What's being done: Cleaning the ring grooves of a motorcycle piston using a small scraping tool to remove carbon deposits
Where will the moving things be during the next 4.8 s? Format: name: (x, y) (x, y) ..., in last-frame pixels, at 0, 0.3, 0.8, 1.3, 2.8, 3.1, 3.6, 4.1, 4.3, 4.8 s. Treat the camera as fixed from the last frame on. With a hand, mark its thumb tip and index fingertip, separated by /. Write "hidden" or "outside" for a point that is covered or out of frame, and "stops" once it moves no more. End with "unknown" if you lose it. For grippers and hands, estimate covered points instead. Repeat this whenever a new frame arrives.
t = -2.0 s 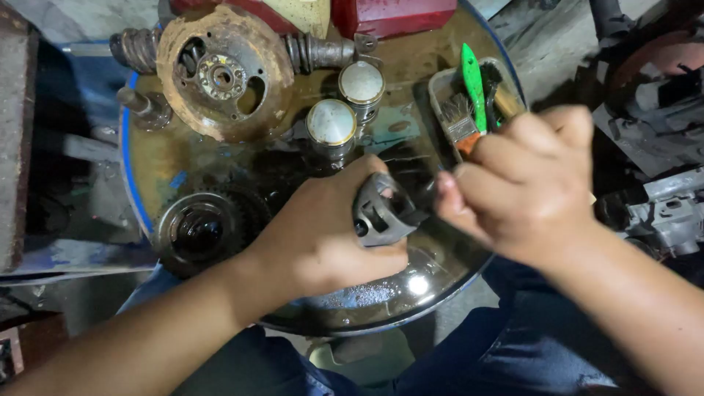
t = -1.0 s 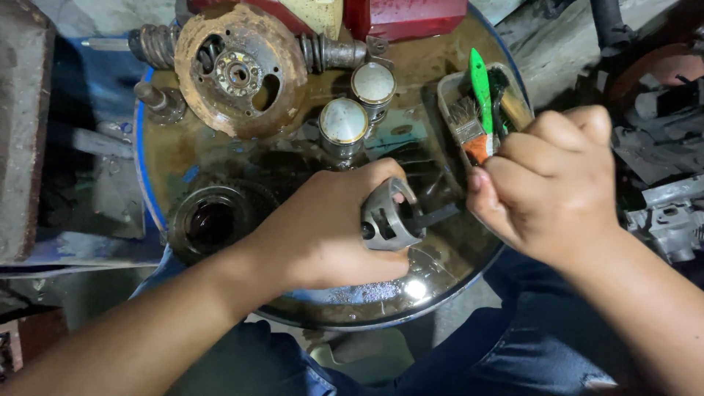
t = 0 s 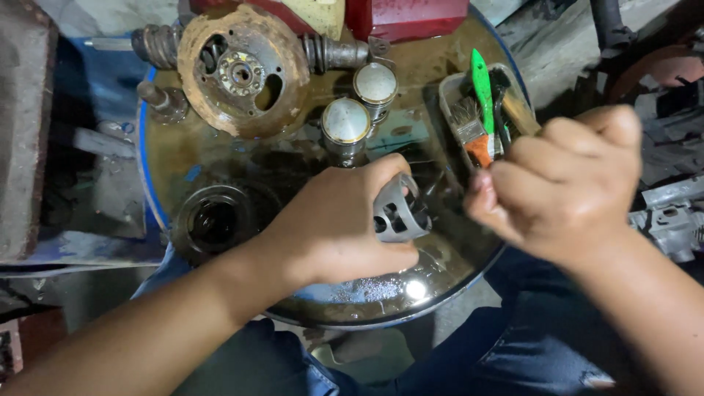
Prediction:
grey metal piston: (396, 210) (383, 200) (388, 197) (385, 199) (400, 197) (394, 202) (390, 203) (402, 207) (390, 193) (375, 190)
small black-handled wire brush: (476, 193) (494, 186) (510, 179) (511, 174) (520, 172) (523, 172) (520, 177) (518, 174) (496, 168) (447, 171)
left hand: (412, 253)/(404, 207) (392, 240)/(394, 194) (386, 225)/(407, 157) (384, 232)/(404, 163) (381, 229)/(412, 160) (372, 239)/(409, 163) (366, 233)/(408, 162) (403, 182)/(420, 151) (396, 156)/(398, 135) (346, 174)/(391, 143)
right hand: (483, 167)/(510, 195) (524, 133)/(549, 187) (537, 124)/(568, 184) (537, 117)/(569, 180) (543, 126)/(574, 181) (547, 131)/(575, 179) (542, 139)/(569, 183) (541, 145)/(544, 176) (510, 168)/(522, 164) (472, 182)/(451, 155)

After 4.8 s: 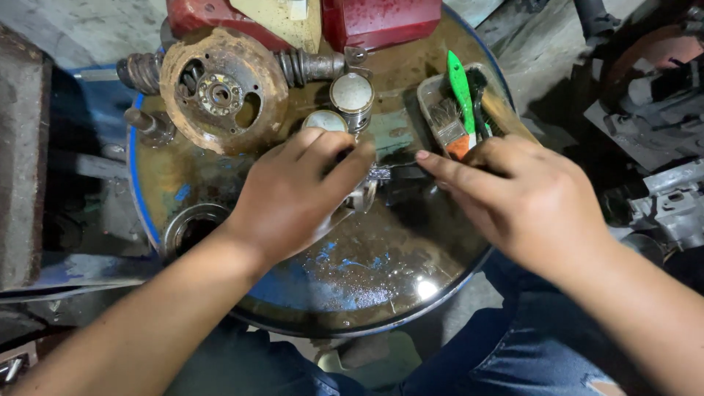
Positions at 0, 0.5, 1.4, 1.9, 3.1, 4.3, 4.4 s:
grey metal piston: (356, 195) (364, 195) (365, 189) (365, 192) (359, 184) stops
small black-handled wire brush: (424, 172) (409, 173) (384, 175) (392, 165) (389, 173) (382, 164) (373, 167)
left hand: (329, 181)/(367, 148) (339, 210)/(369, 155) (342, 206)/(367, 150) (345, 220)/(361, 162) (346, 216)/(356, 158) (353, 212)/(353, 152) (357, 215)/(358, 155)
right hand: (449, 181)/(425, 155) (416, 193)/(392, 166) (400, 205)/(396, 178) (438, 187)/(401, 154) (425, 180)/(397, 165) (441, 171)/(389, 157) (439, 173)/(381, 158)

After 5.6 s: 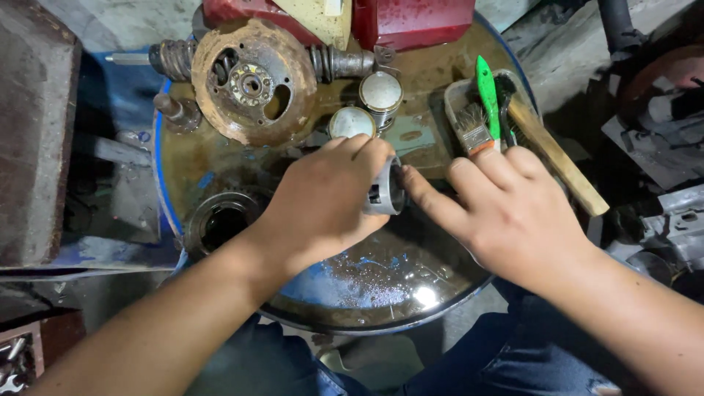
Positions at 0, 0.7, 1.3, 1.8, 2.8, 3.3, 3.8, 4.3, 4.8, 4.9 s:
grey metal piston: (384, 187) (387, 191) (380, 176) (388, 189) (394, 202) (392, 198) (385, 186) (393, 198) (392, 198) (385, 189)
small black-handled wire brush: (403, 176) (405, 175) (419, 167) (413, 171) (413, 180) (413, 175) (421, 173) (413, 174) stops
left hand: (382, 218)/(384, 166) (387, 220)/(385, 174) (381, 212)/(382, 151) (381, 222)/(386, 164) (381, 234)/(392, 180) (378, 228)/(390, 174) (367, 218)/(378, 169) (380, 226)/(387, 176) (377, 226)/(388, 178) (371, 220)/(381, 170)
right hand: (456, 180)/(407, 170) (459, 193)/(415, 172) (477, 181)/(432, 159) (478, 197)/(428, 167) (468, 204)/(424, 177) (478, 204)/(430, 176) (487, 192)/(436, 172) (474, 205)/(429, 175) (463, 195)/(421, 175) (473, 198)/(428, 168)

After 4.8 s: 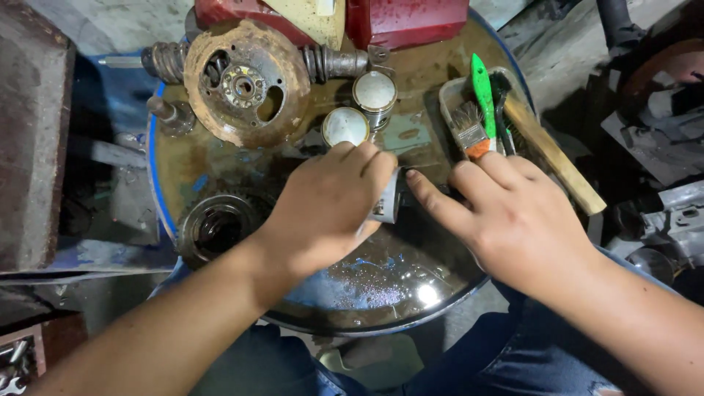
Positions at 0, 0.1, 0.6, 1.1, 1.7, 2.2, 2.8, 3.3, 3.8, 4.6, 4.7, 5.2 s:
grey metal piston: (386, 198) (379, 188) (379, 183) (382, 182) (380, 181) (383, 179) (388, 192) (383, 192) (378, 183) stops
small black-handled wire brush: (404, 174) (407, 172) (418, 171) (411, 169) (407, 169) (420, 171) (406, 168) (408, 170) (417, 165) stops
left hand: (372, 226)/(381, 178) (366, 219)/(375, 169) (371, 216)/(372, 169) (372, 214)/(384, 154) (373, 216)/(380, 154) (381, 217)/(385, 148) (371, 217)/(389, 161) (371, 220)/(386, 161) (362, 213)/(386, 144) (367, 207)/(386, 148) (367, 209)/(390, 140) (368, 210)/(389, 141)
right hand: (457, 194)/(414, 174) (468, 197)/(421, 167) (479, 180)/(434, 165) (478, 180)/(422, 164) (470, 188)/(417, 160) (478, 177)/(433, 160) (461, 189)/(413, 168) (471, 190)/(422, 164) (481, 183)/(427, 160) (473, 186)/(421, 162) stops

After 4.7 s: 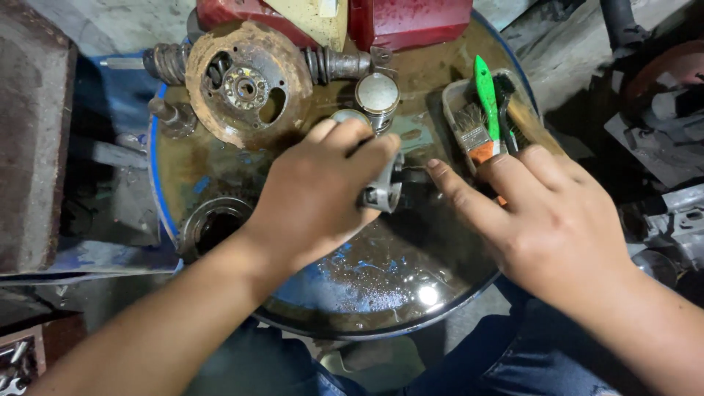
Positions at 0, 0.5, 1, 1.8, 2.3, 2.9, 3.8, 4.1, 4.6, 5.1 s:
small black-handled wire brush: (421, 167) (418, 168) (412, 171) (411, 175) (418, 174) (427, 172) (418, 167) (404, 170) (412, 175) (431, 171)
left hand: (370, 212)/(394, 143) (371, 212)/(392, 144) (371, 219)/(394, 155) (376, 225)/(401, 160) (380, 224)/(397, 161) (365, 204)/(382, 140) (370, 206)/(389, 141) (375, 217)/(396, 150) (376, 206)/(388, 148) (378, 199)/(388, 148)
right hand: (480, 184)/(433, 162) (478, 185)/(428, 163) (471, 192)/(423, 167) (463, 199)/(417, 174) (469, 196)/(418, 172) (473, 184)/(440, 161) (478, 188)/(428, 162) (461, 195)/(410, 171) (478, 191)/(421, 171) (487, 185)/(443, 162)

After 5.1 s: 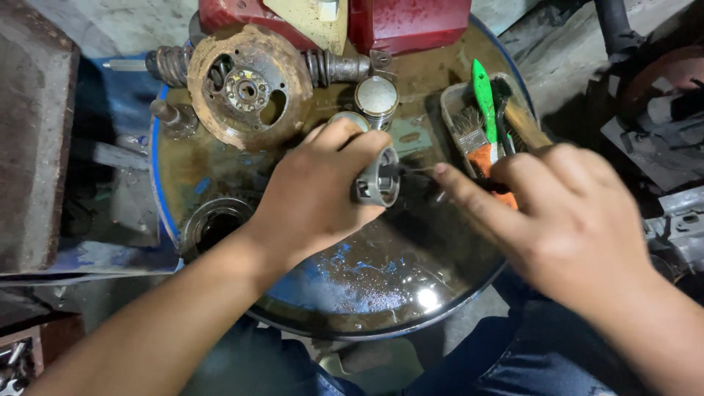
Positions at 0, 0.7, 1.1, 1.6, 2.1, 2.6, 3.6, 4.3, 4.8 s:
grey metal piston: (375, 178) (370, 184) (379, 199) (341, 161) (337, 147) (335, 144) (353, 146) (359, 156) (359, 156)
small black-handled wire brush: (430, 172) (510, 154) (510, 159) (500, 155) (486, 162) (477, 165) (478, 168) (505, 106) (496, 106)
left hand: (378, 199)/(387, 149) (381, 213)/(384, 149) (341, 237)/(392, 168) (356, 137)/(339, 114) (307, 193)/(360, 130) (308, 176)/(355, 123) (319, 149)/(376, 131) (332, 142)/(377, 138) (335, 144)/(371, 139)
right hand: (485, 186)/(441, 163) (541, 158)/(519, 142) (540, 162)/(519, 146) (526, 162)/(509, 146) (511, 170)/(492, 153) (501, 178)/(483, 161) (496, 189)/(481, 158) (526, 122)/(513, 101) (513, 112)/(500, 100)

